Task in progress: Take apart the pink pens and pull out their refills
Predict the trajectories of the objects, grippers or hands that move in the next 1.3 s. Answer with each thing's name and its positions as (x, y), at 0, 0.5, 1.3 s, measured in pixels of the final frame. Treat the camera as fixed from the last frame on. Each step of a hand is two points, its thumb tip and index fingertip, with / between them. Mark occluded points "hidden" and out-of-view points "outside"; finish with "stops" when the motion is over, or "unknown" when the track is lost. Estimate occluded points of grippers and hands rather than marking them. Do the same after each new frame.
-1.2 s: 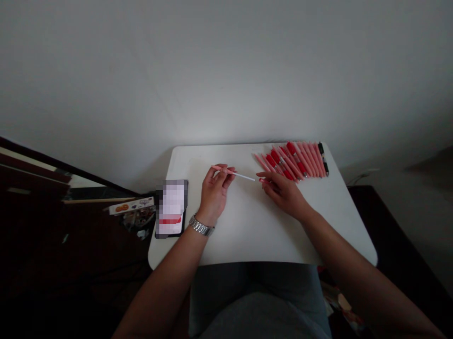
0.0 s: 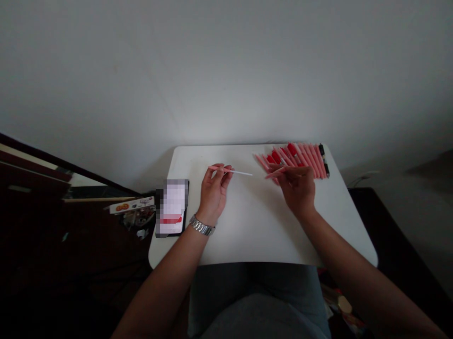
right hand: (276, 176)/(281, 173) (274, 177)/(279, 173) (267, 177)/(270, 173)

